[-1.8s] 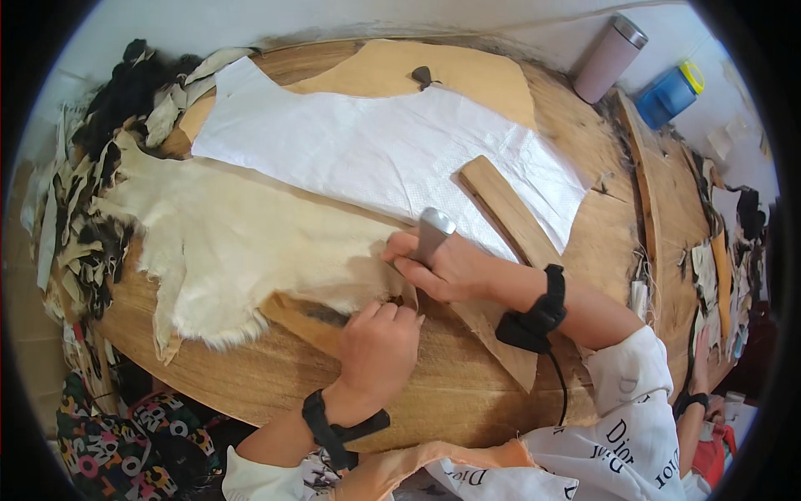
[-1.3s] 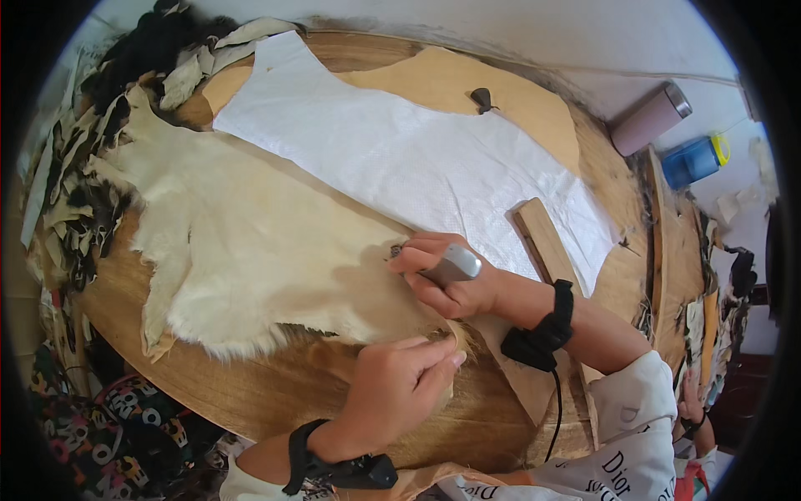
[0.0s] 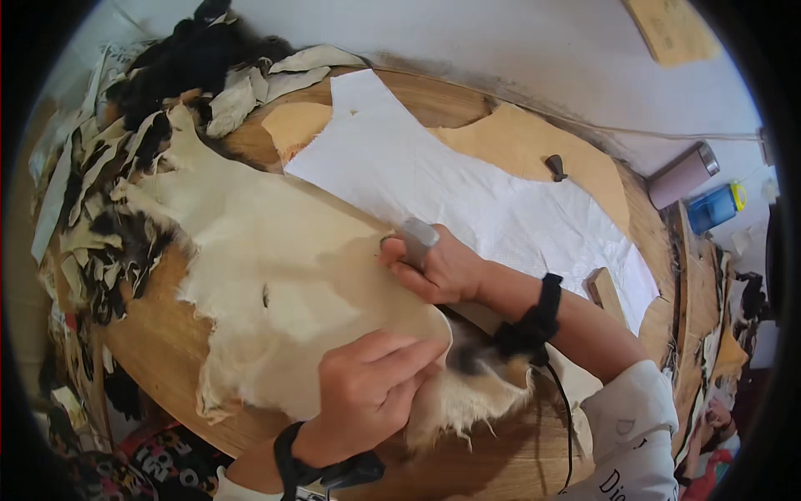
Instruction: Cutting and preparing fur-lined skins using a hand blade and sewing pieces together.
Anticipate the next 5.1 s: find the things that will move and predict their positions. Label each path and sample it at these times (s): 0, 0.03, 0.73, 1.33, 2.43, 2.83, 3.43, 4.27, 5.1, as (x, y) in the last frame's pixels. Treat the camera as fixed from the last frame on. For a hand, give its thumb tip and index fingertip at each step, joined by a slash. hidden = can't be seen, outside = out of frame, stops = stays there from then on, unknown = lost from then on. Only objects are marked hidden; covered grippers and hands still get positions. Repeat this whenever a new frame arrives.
large cream fur-lined hide: (307, 282) (303, 279) (293, 272) (261, 243) (231, 262) (223, 263) (293, 278) (336, 320) (363, 371)
silver hand blade: (416, 247) (403, 237) (365, 199) (302, 161) (280, 136) (283, 125) (408, 310) (593, 446) (507, 422)
left hand: (426, 360)/(442, 344) (414, 367)/(430, 352) (368, 288)/(362, 267) (287, 269)/(292, 242) (148, 277)/(149, 251) (161, 296)/(167, 274) (247, 244)/(245, 200) (262, 261)/(259, 208) (276, 213)/(271, 213)
right hand: (400, 268)/(391, 260) (389, 261)/(381, 253) (356, 235)/(349, 229) (305, 190)/(297, 188) (267, 171)/(280, 171) (269, 137)/(288, 153) (411, 329)/(430, 316) (585, 457)/(595, 449) (502, 433)/(516, 419)

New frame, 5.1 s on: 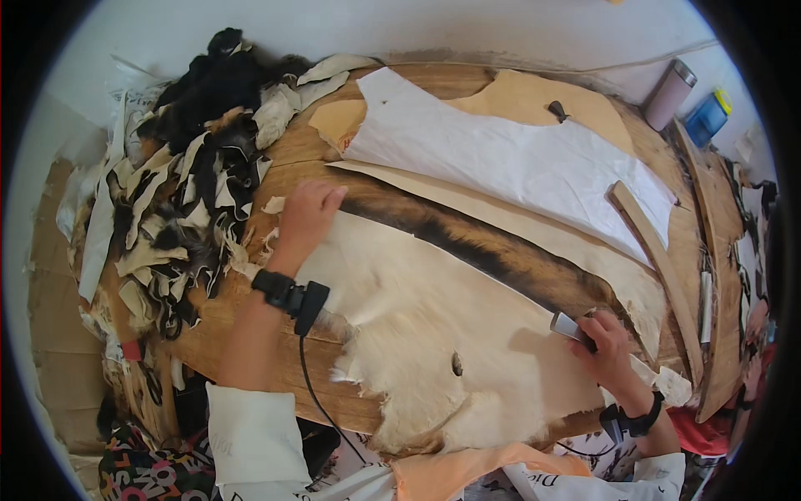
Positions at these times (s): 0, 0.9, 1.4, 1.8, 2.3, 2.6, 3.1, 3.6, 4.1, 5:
large cream fur-lined hide: (438, 319) (435, 320) (443, 316) (465, 302) (487, 304) (493, 319) (571, 335) stops
silver hand blade: (574, 331) (567, 336) (607, 340) (621, 342) (628, 318) (671, 292) (668, 240) (676, 276) stops
flat wooden straightedge: (670, 276) (670, 276) (670, 276) (670, 276) (670, 276) (670, 276) (670, 276) (670, 292) (683, 289) (690, 281)
white and yellow vest pattern sheet: (526, 153) (526, 153) (526, 153) (526, 153) (526, 153) (526, 153) (526, 153) (539, 154) (554, 171) (590, 252)
left hand: (340, 190)/(333, 194) (336, 185)/(321, 198) (333, 233)/(328, 200) (365, 223)/(345, 186) (367, 205)/(341, 173) (370, 210)/(347, 177) (556, 186)/(525, 160) (522, 132)/(512, 121) (504, 110)/(497, 95) (513, 362)/(530, 351)
right hand: (573, 347)/(582, 329) (563, 349)/(574, 328) (594, 346)/(606, 339) (608, 345)/(619, 351) (619, 324)/(628, 330) (659, 296)/(664, 297) (661, 243)/(665, 238) (653, 311)/(665, 287) (683, 295)/(690, 287) (701, 317)/(700, 314)

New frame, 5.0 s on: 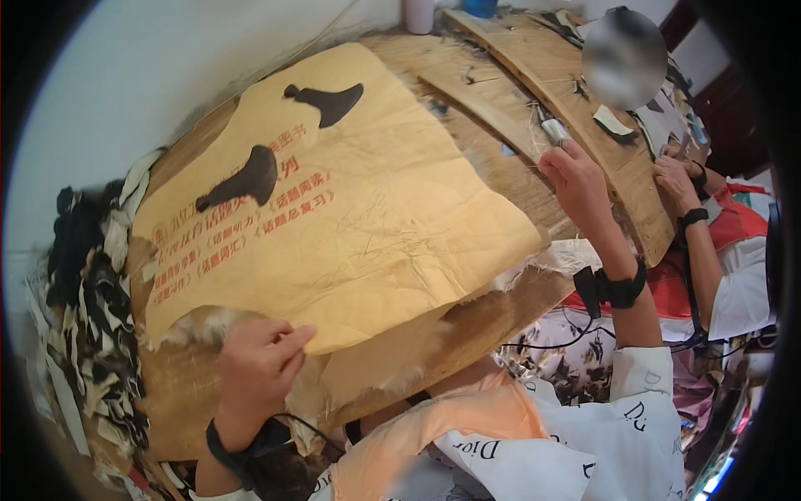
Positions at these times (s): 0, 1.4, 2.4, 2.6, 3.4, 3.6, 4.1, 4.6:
large cream fur-lined hide: (376, 366) (376, 366) (376, 366) (376, 366) (279, 298) (289, 293) (290, 292) (310, 304)
white and yellow vest pattern sheet: (338, 200) (321, 221) (309, 119) (300, 137) (295, 150) stops
sewing needle with thread: (541, 160) hidden (559, 218) (573, 230) (258, 289) (270, 283) hidden hidden
left hand: (298, 345)/(302, 329) (319, 358)/(317, 358) (202, 112)/(200, 101) (261, 121)/(243, 91) (158, 281)/(156, 272) (171, 281)/(168, 272) (170, 270)/(168, 263) (262, 250)/(261, 239)
right hand: (550, 166)/(545, 164) (530, 231)/(537, 231) (580, 231)/(574, 221) (589, 238)/(584, 227) (273, 278)/(263, 274) (282, 281)/(273, 277) (279, 252)/(279, 250) (328, 230)/(328, 234)

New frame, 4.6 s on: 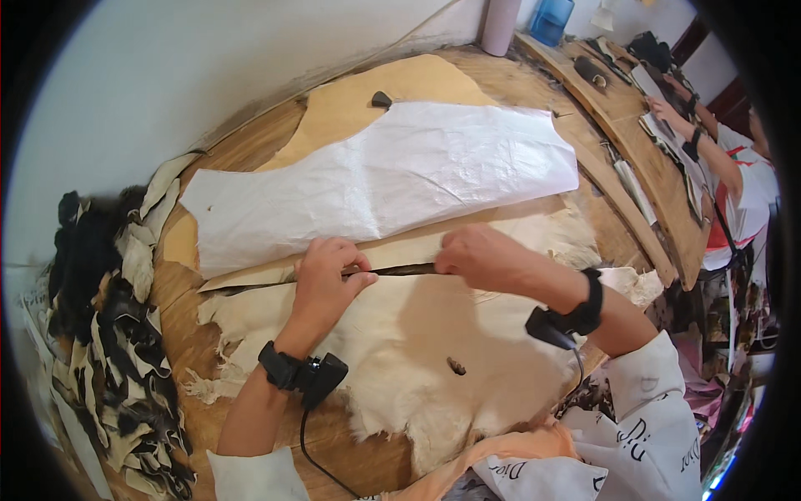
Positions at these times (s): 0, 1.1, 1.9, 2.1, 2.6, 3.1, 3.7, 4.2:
sewing needle with thread: hidden (474, 262) (402, 263) (397, 262) (403, 261) (402, 262) (401, 263) (397, 267)
left hand: (369, 280)/(366, 268) (361, 274)/(359, 263) (380, 277)/(382, 260) (378, 272)/(381, 259) (386, 272)/(389, 263) stops
right hand: (454, 262)/(452, 265) (481, 269)/(490, 262) (410, 273)/(413, 260) (407, 268)/(413, 260) (416, 253)/(411, 249) (416, 249)/(415, 247) (418, 249)/(415, 246) (411, 267)/(406, 244)

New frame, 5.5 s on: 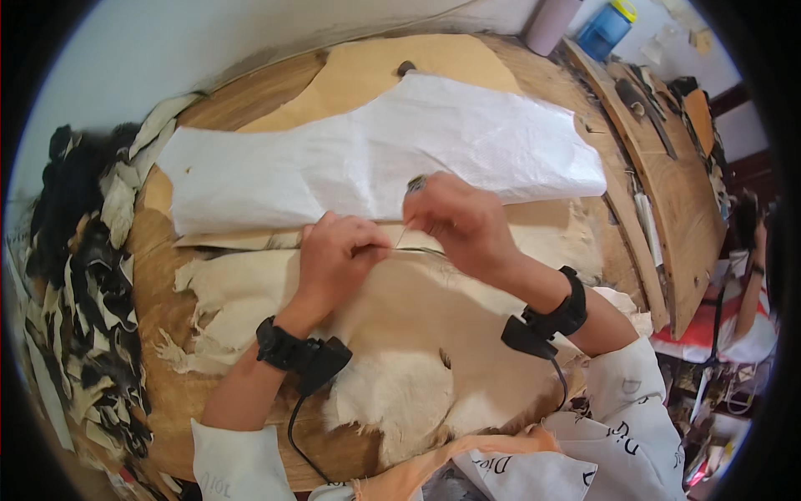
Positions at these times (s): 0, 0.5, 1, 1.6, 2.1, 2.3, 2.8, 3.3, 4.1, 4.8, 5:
sewing needle with thread: (405, 229) (456, 282) (497, 326) (443, 303) (478, 379) (443, 365) (416, 299) (435, 376) (431, 383) (550, 358) (568, 306)
left hand: (378, 250)/(384, 247) (380, 255)/(391, 242) (373, 255)/(384, 243) (378, 256)/(388, 245) (371, 257)/(382, 246) (377, 256)/(387, 245) (383, 251)/(384, 240) (378, 249)/(375, 246) (383, 255)/(381, 250) (380, 242)/(377, 238) (412, 269)/(410, 265)
right hand: (412, 229)/(408, 225) (724, 410)/(732, 409) (513, 333)/(511, 327) (446, 310)/(453, 305) (503, 388)/(500, 391) (468, 380)/(459, 385) (432, 309)/(432, 311) (470, 374)/(461, 375) (462, 388)/(457, 388) (561, 372)/(554, 362) (571, 335)/(570, 330)

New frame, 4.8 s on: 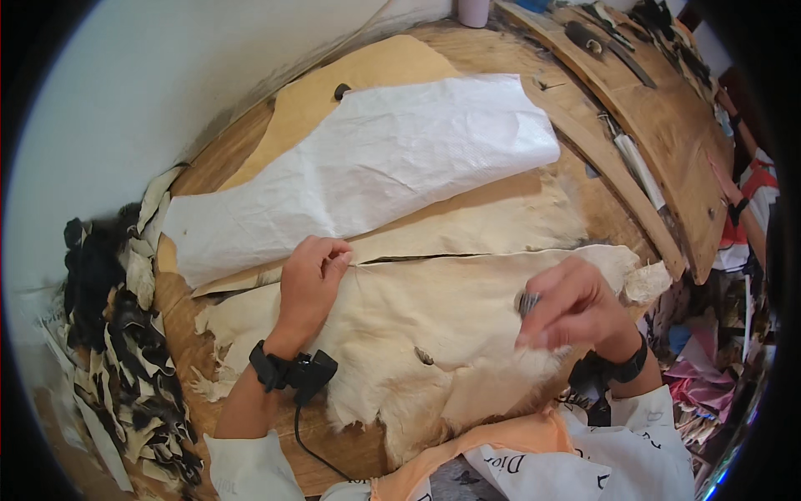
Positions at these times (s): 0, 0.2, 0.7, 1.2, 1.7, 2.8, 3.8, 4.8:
large cream fur-lined hide: (400, 328) (400, 328) (400, 328) (460, 325) (462, 340) (486, 338) stops
sewing needle with thread: (516, 341) (541, 280) (606, 312) (610, 240) (597, 265) (540, 246) (585, 276) (543, 360)
left hand: (352, 257)/(350, 254) (385, 275)/(384, 272) (381, 272)/(379, 264) (464, 264)/(474, 243) (530, 258)/(523, 256) (515, 237)/(520, 206) (514, 242)/(520, 207) (541, 270)/(556, 240)
right hand: (532, 354)/(519, 345) (553, 310)/(547, 305) (611, 321)/(614, 316) (616, 246)/(617, 245) (602, 270)/(606, 269) (555, 263)/(555, 253) (596, 283)/(598, 276) (556, 372)/(554, 364)

